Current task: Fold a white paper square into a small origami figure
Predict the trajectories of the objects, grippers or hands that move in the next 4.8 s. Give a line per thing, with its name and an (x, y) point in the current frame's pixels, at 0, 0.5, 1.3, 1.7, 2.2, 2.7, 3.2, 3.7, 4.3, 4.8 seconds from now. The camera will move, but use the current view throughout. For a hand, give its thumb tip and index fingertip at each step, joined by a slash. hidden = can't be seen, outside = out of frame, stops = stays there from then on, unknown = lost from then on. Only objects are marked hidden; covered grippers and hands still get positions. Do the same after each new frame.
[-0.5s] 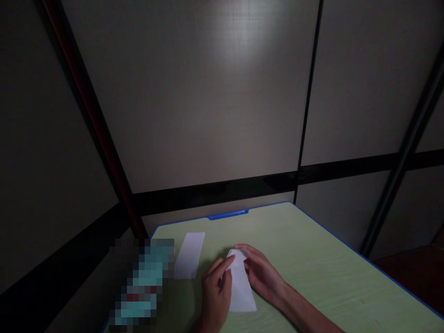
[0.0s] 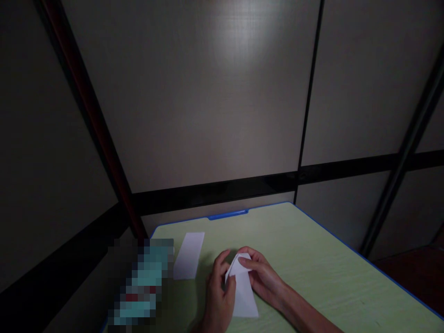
creased white origami paper: (243, 287) (245, 288) (249, 290) (250, 292) (251, 286) (252, 286) (251, 287) (251, 290) (250, 291) (246, 283)
left hand: (232, 274)/(229, 252) (233, 276)/(231, 257) (236, 266)/(237, 279) (237, 265)/(238, 278) (235, 263)/(234, 281) (240, 267)/(240, 279) (239, 267)/(237, 282) (240, 268)/(236, 282) (239, 265)/(236, 279) (233, 260)/(230, 275)
right hand: (242, 261)/(242, 258) (240, 259)/(242, 261) (239, 257)/(241, 260) (238, 260)/(239, 263) (242, 253)/(245, 259) (242, 253)/(245, 258) (239, 260)/(244, 265) (243, 249)/(244, 264) (246, 245)/(241, 256) (249, 254)/(246, 245)

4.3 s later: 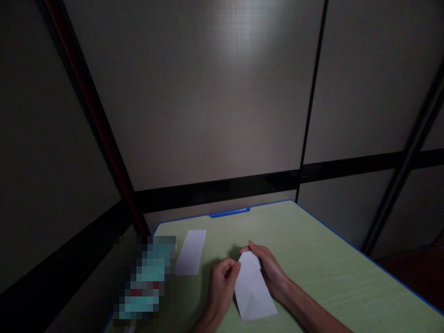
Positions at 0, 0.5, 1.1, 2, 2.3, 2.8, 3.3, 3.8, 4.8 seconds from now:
creased white origami paper: (253, 288) (248, 279) (249, 281) (253, 289) (250, 283) (250, 284) (247, 283) (247, 282) (249, 290)
left hand: (242, 262)/(239, 276) (236, 257)/(233, 272) (237, 259)/(233, 274) (242, 263)/(238, 279) (238, 258)/(233, 274) (237, 259)/(232, 274) (235, 257)/(230, 270) (235, 260)/(230, 269) (238, 264)/(234, 274)
right hand: (249, 242)/(243, 253) (252, 252)/(249, 243) (248, 262)/(245, 246) (244, 260)/(250, 261) (251, 254)/(251, 242) (259, 239)/(251, 239) (258, 239)/(252, 248) (253, 243)/(248, 254) (243, 253)/(244, 266)

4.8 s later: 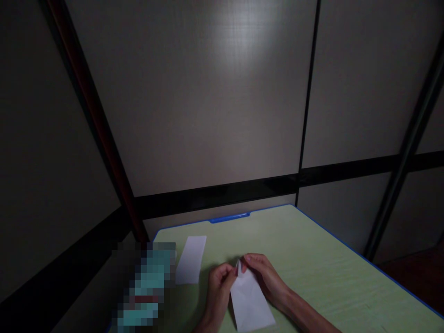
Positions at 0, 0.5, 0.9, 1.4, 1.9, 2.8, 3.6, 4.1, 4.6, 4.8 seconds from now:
creased white origami paper: (250, 298) (253, 303) (251, 304) (246, 302) (246, 298) (242, 265) (240, 275) (246, 264) stops
left hand: (238, 271)/(234, 282) (242, 273)/(237, 285) (242, 270)/(237, 281) (235, 264)/(229, 279) (242, 272)/(241, 279) (243, 272)/(243, 277) (235, 266)/(237, 266) (238, 267)/(241, 257) stops
right hand: (243, 259)/(244, 273) (247, 271)/(247, 270) (242, 272)/(243, 273) (239, 272)/(243, 278) (239, 266)/(250, 275) (251, 252)/(256, 242) (239, 266)/(247, 251) (248, 256)/(250, 253) (242, 266)/(240, 263) (243, 261)/(240, 266)

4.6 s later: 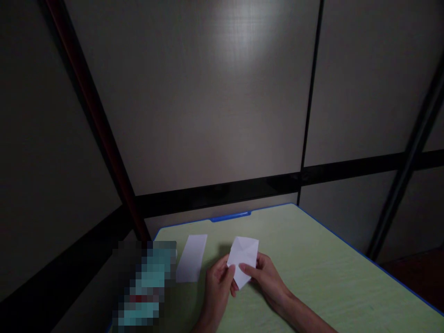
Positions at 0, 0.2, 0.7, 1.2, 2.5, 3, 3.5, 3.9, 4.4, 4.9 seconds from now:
creased white origami paper: (243, 260) (245, 262) (243, 263) (243, 274) (242, 281) (241, 277) (238, 281) (240, 282) (242, 287) (242, 273)
left hand: (238, 264)/(239, 257) (239, 266)/(240, 258) (235, 264)/(237, 254) (236, 267)/(235, 258) (231, 261)/(228, 276) (232, 261)/(228, 277) (234, 265)/(233, 280) (236, 270)/(239, 272) (239, 270)/(241, 277) (232, 260)/(234, 270)
right hand: (242, 265)/(240, 262) (243, 260)/(240, 265) (243, 262)/(241, 269) (246, 265)/(246, 272) (252, 271)/(242, 272) (248, 269)/(241, 267) (246, 272)/(238, 273) (246, 272)/(239, 273) (246, 272)/(241, 274) (252, 262)/(247, 262)

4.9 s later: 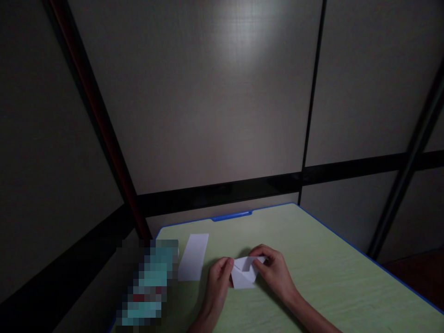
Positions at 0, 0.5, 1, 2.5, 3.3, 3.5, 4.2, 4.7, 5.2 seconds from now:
creased white origami paper: (244, 272) (244, 279) (243, 281) (244, 278) (242, 278) (240, 282) (237, 284) (235, 279) (233, 279)
left hand: (235, 259)/(237, 270) (239, 266)/(241, 271) (242, 268)/(242, 273) (236, 264)/(241, 269) (235, 260)/(234, 273) (235, 258)/(233, 273) (236, 258)/(233, 274) (232, 256)/(230, 270) (231, 255)/(229, 270)
right hand: (255, 261)/(250, 261) (246, 264)/(244, 268) (244, 266)/(238, 269) (246, 264)/(244, 266) (248, 262)/(251, 270) (245, 270)/(248, 274) (241, 270)/(245, 292) (238, 273)/(239, 292) (237, 279)/(238, 297)

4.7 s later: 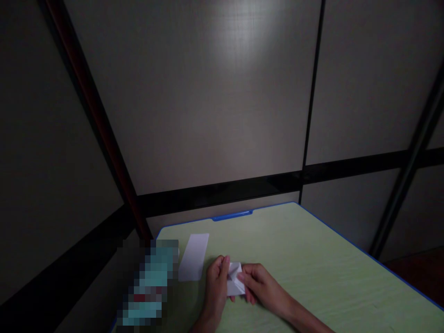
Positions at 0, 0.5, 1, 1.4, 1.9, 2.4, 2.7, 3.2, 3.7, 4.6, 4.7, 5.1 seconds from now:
creased white origami paper: (235, 279) (234, 279) (236, 279) (234, 279) (238, 281) (238, 285) (244, 272) (243, 271) (243, 275) (239, 269) (238, 268) (240, 264)
left hand: (232, 256)/(230, 270) (232, 255)/(230, 270) (241, 265)/(234, 272) (237, 265)/(232, 271) (236, 263)/(235, 274) (236, 268)/(234, 274) (240, 266)/(242, 273) (239, 261)/(241, 276) (240, 262)/(238, 279) (234, 260)/(233, 277) (231, 259)/(231, 276) (235, 259)/(236, 270)
right hand: (238, 273)/(239, 292) (237, 280)/(239, 297) (241, 270)/(246, 284) (237, 280)/(241, 282) (240, 267)/(242, 278) (242, 268)/(246, 278) (247, 258)/(247, 270) (247, 258)/(246, 268) (244, 260)/(247, 270) (244, 259)/(248, 276) (245, 258)/(246, 277) (244, 260)/(248, 272)

